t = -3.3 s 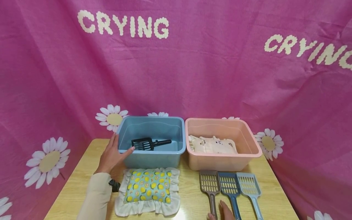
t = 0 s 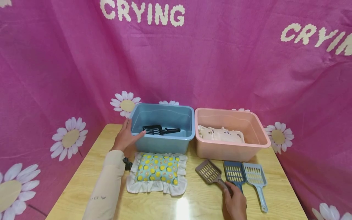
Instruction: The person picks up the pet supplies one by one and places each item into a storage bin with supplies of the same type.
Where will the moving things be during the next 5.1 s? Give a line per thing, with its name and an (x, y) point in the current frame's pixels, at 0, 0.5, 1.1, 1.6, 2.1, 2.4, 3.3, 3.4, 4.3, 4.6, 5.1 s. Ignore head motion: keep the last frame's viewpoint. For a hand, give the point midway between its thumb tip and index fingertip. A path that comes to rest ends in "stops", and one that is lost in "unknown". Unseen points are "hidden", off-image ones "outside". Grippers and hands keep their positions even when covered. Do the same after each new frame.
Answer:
brown litter scoop: (212, 175) (212, 175) (212, 173) (212, 170) (210, 167) (208, 167) (201, 155) (200, 154) (193, 138) (191, 134) (185, 129)
right hand: (226, 181) (226, 181) (226, 179) (226, 176) (225, 174) (224, 173) (218, 159) (217, 157) (210, 142) (208, 138) (200, 132)

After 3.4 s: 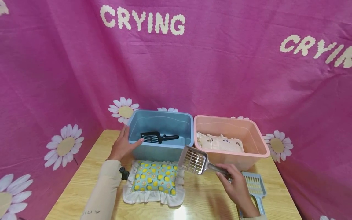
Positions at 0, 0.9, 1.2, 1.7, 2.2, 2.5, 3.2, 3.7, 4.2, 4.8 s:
brown litter scoop: (199, 163) (192, 147) (190, 142) (184, 137) (179, 135) (177, 134) (172, 132) (167, 133) (163, 134) (164, 136)
right hand: (217, 166) (209, 150) (207, 146) (200, 140) (196, 138) (194, 136) (188, 133) (183, 134) (178, 134) (178, 135)

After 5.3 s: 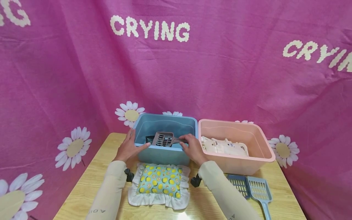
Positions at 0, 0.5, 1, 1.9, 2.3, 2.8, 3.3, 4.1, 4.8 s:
right hand: (182, 140) (181, 140) (181, 137) (180, 137) (184, 139) (194, 146) (213, 165) (231, 178) (238, 185)

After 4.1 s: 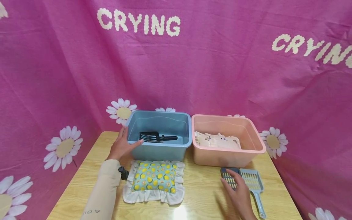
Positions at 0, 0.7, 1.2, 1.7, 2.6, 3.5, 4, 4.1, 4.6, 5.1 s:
right hand: (224, 172) (231, 178) (236, 182) (239, 184) (237, 193) (238, 195) (238, 195) (238, 195) (239, 194) (242, 194)

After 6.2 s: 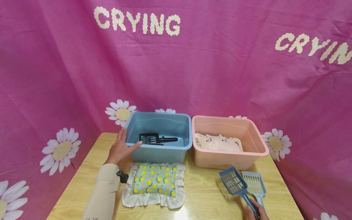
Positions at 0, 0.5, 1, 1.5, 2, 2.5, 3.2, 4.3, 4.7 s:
dark blue litter scoop: (237, 186) (235, 181) (230, 174) (225, 163) (219, 155) (216, 151) (207, 146) (199, 140) (198, 138)
right hand: (250, 198) (247, 193) (245, 187) (240, 174) (234, 166) (232, 160) (222, 152) (215, 146) (213, 144)

